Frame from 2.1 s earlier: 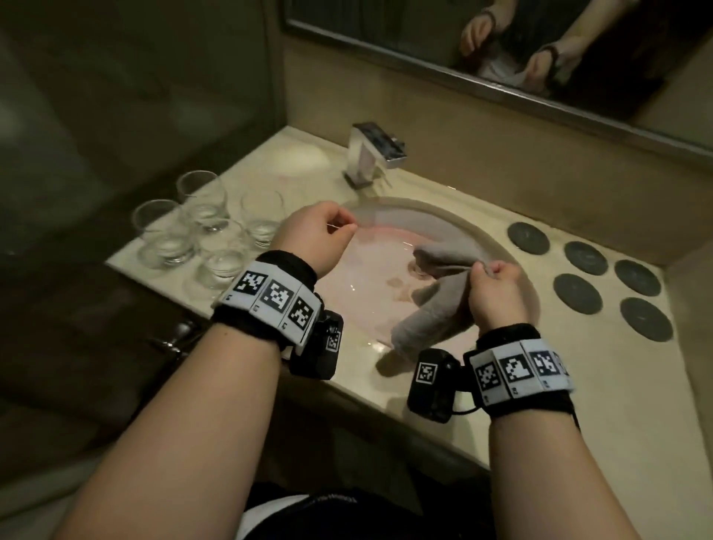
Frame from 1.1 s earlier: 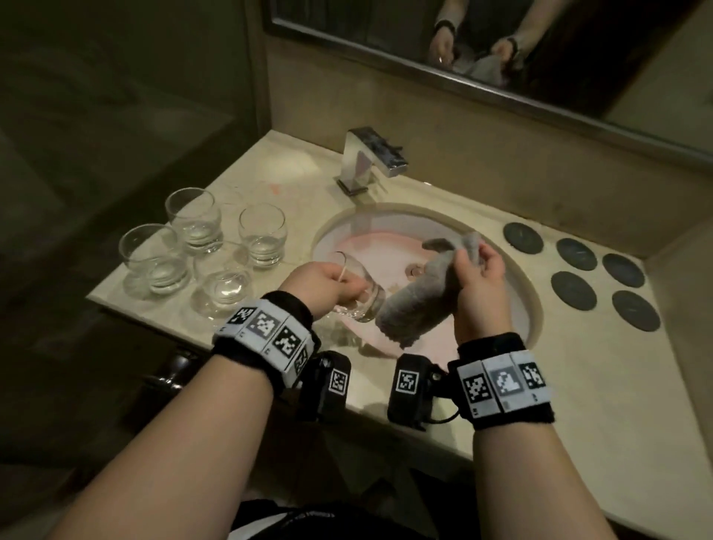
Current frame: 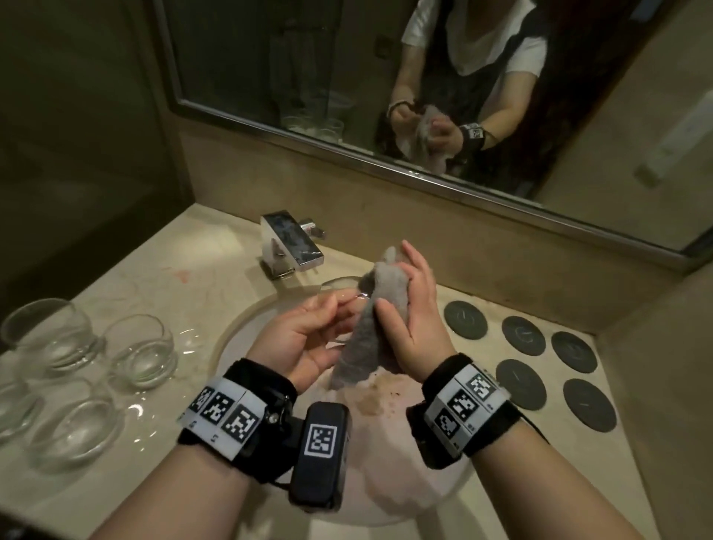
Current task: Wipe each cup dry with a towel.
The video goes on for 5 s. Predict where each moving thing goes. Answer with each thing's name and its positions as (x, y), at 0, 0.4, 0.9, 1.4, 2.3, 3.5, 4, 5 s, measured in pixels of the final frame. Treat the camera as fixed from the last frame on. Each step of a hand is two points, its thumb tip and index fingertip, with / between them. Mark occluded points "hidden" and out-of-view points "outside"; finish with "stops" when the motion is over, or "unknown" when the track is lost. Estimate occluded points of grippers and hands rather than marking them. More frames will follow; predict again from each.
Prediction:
gray and purple towel: (373, 317) (366, 316) (381, 301) (379, 306) (370, 276) (366, 265) (374, 256) (384, 256)
clear glass cup: (348, 303) (344, 282) (356, 297) (364, 267) (361, 250) (369, 227) (377, 214) (378, 207)
left hand: (334, 299)/(355, 291) (352, 295)/(360, 291) (339, 266)/(355, 279) (355, 268)/(361, 275) (345, 230)/(354, 231) (342, 185)/(386, 224) (375, 210)/(381, 199) (386, 196)/(381, 217)
right hand: (374, 297)/(382, 258) (386, 248)/(381, 255) (365, 293)/(374, 254) (388, 256)/(398, 250) (396, 226)/(404, 211) (401, 212)/(418, 186) (397, 203)/(428, 187) (429, 192)/(369, 215)

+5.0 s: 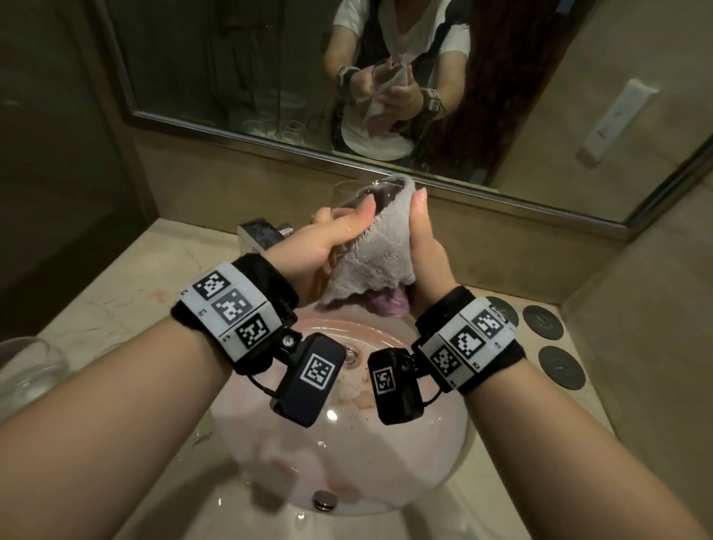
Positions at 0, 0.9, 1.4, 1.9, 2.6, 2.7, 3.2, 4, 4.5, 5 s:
gray and purple towel: (377, 254) (383, 253) (390, 249) (379, 229) (397, 224) (404, 223) (389, 238) (395, 258) (395, 237) (389, 231)
clear glass cup: (368, 208) (381, 188) (387, 188) (381, 183) (391, 170) (389, 176) (388, 186) (360, 187) (342, 226) (341, 222)
left hand: (379, 198)/(369, 217) (392, 164)/(382, 171) (380, 165)/(372, 159) (377, 135)/(382, 171) (387, 160)/(387, 156) (379, 157)/(375, 157) (409, 181)/(391, 186) (382, 205)/(365, 166) (360, 232)/(345, 201) (361, 231)/(354, 201)
right hand: (415, 190)/(357, 216) (412, 212)/(367, 230) (419, 198)/(372, 213) (409, 163)/(406, 145) (435, 151)/(382, 178) (441, 157)/(389, 184) (429, 165)/(404, 172) (418, 212)/(400, 222) (385, 202)/(378, 166) (392, 184)/(368, 175)

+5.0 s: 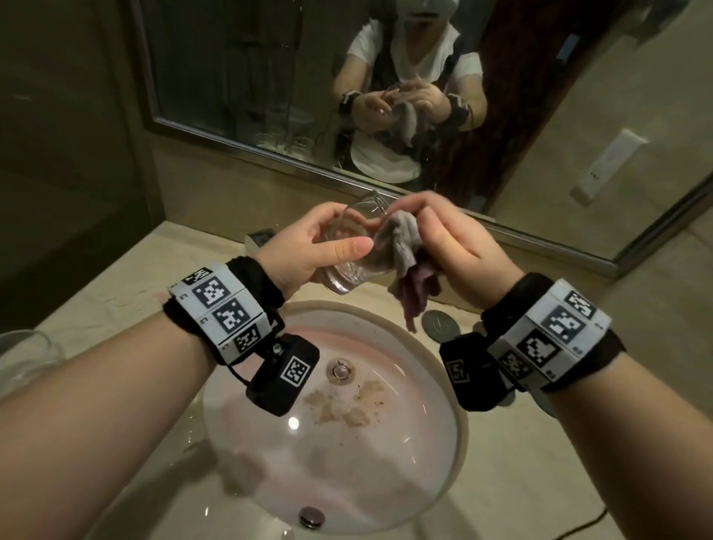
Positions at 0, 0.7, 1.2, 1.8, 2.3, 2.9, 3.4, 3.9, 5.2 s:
gray and purple towel: (403, 254) (405, 261) (416, 277) (415, 236) (422, 244) (420, 264) (420, 222) (422, 227) (398, 231)
clear glass cup: (356, 242) (364, 252) (378, 254) (386, 233) (389, 236) (404, 232) (408, 213) (406, 224) (387, 230)
left hand: (378, 253)/(368, 222) (387, 264)/(383, 223) (396, 266)/(398, 224) (402, 239)/(391, 197) (402, 253)/(391, 197) (415, 250)/(412, 190) (383, 157)/(382, 180) (397, 208)/(383, 189) (368, 171)/(390, 240)
right hand: (410, 211)/(387, 201) (404, 250)/(382, 239) (391, 334)/(362, 250) (431, 275)/(408, 218) (422, 240)/(408, 239) (403, 291)/(375, 228) (392, 255)/(401, 207) (401, 251)/(399, 220) (374, 259)/(378, 216)

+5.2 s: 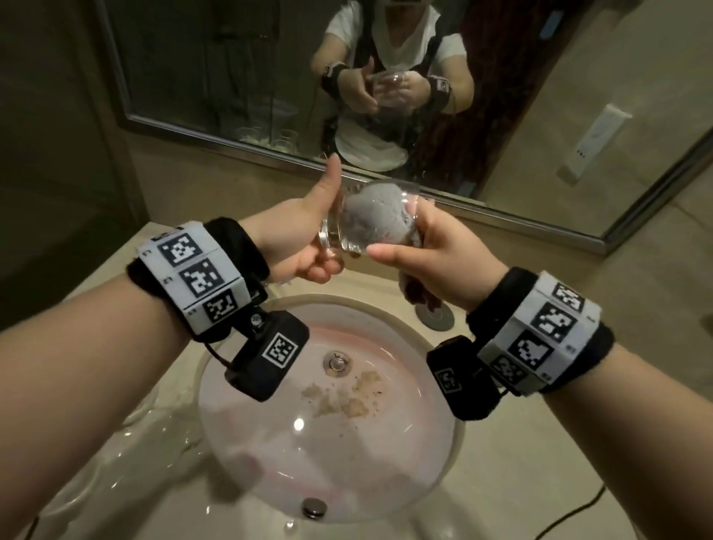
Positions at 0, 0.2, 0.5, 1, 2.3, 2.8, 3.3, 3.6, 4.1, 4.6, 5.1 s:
gray and purple towel: (381, 218) (381, 222) (379, 232) (389, 208) (409, 231) (399, 221) (377, 230) (448, 239) (392, 257) (389, 321) (406, 318)
clear glass cup: (371, 218) (367, 219) (376, 223) (385, 205) (394, 222) (391, 214) (370, 225) (353, 234) (347, 262) (332, 279) (351, 322)
left hand: (346, 158)/(375, 228) (344, 172)/(366, 231) (354, 177)/(367, 226) (365, 167)/(369, 182) (387, 215)/(386, 174) (376, 171)/(374, 177) (359, 169)/(365, 211) (336, 187)/(334, 201) (328, 224)/(322, 236) (290, 256)/(315, 277) (323, 286)/(331, 304)
right hand: (358, 248)/(361, 203) (356, 262)/(371, 206) (367, 263)/(352, 241) (361, 243)/(358, 226) (389, 254)/(390, 228) (378, 245)/(378, 210) (365, 263)/(366, 229) (452, 230)/(442, 216) (387, 262)/(385, 216) (389, 336)/(364, 303) (394, 310)/(393, 296)

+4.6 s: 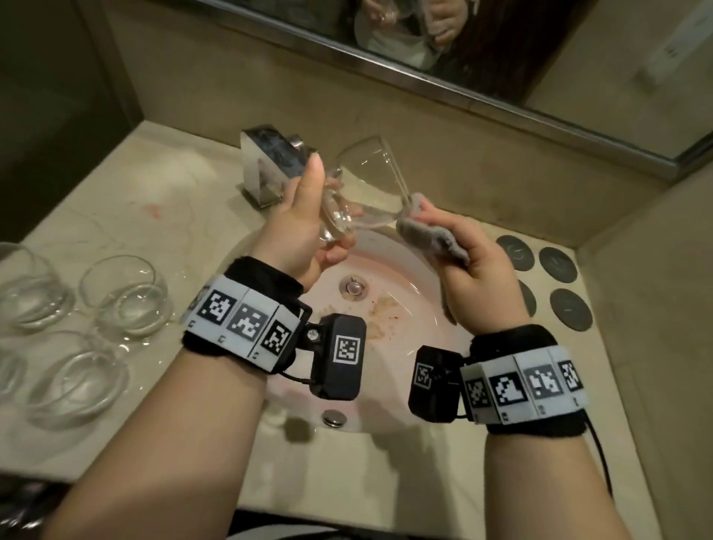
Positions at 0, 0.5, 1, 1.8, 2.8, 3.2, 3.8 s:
gray and purple towel: (432, 239) (453, 237) (449, 239) (372, 237) (409, 224) (441, 164) (467, 160)
clear glass cup: (365, 187) (387, 238) (374, 230) (365, 226) (405, 206) (425, 163) (451, 158)
left hand: (317, 153)/(344, 185) (359, 193)/(364, 217) (332, 191)/(355, 230) (334, 180)/(378, 232) (387, 143)/(393, 197) (387, 82)/(408, 144) (450, 139)/(431, 108)
right hand: (428, 258)/(407, 215) (440, 227)/(442, 209) (439, 244)/(449, 197) (414, 242)/(380, 216) (404, 263)/(372, 185) (430, 217)/(434, 152) (443, 201)/(418, 159)

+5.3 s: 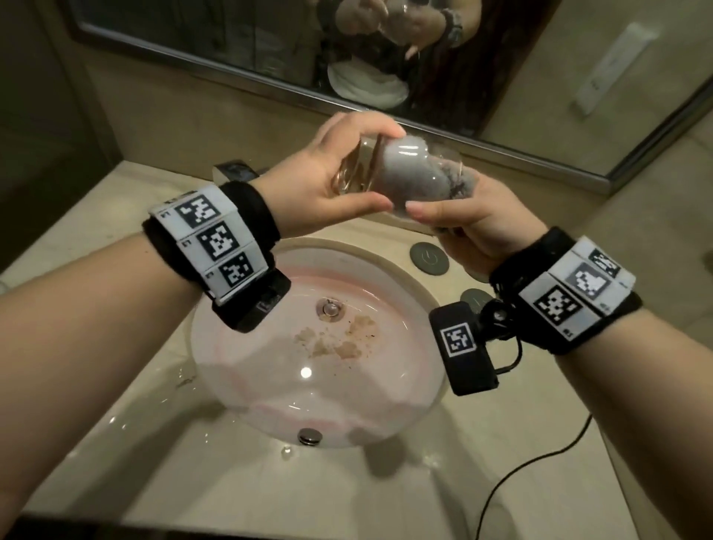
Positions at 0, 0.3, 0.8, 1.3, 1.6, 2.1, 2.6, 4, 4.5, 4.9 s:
gray and purple towel: (417, 176) (398, 181) (415, 178) (409, 182) (411, 160) (409, 184) (468, 158) (401, 181) (404, 188) (420, 201)
clear glass cup: (401, 174) (386, 178) (395, 175) (395, 172) (398, 152) (392, 181) (329, 142) (365, 155) (352, 180) (369, 177)
left hand: (387, 205)/(402, 139) (357, 117)/(388, 190) (389, 184)/(380, 126) (390, 168)/(391, 126) (388, 166)/(391, 98) (395, 194)/(384, 135) (275, 107)/(316, 141) (350, 153)/(336, 168) (369, 209)/(339, 135) (392, 220)/(364, 127)
right hand: (402, 217)/(387, 167) (384, 224)/(387, 156) (393, 209)/(386, 166) (398, 232)/(376, 166) (393, 217)/(388, 146) (401, 221)/(375, 172) (499, 165)/(471, 133) (413, 184)/(409, 165) (420, 161)/(393, 163) (422, 179)/(375, 185)

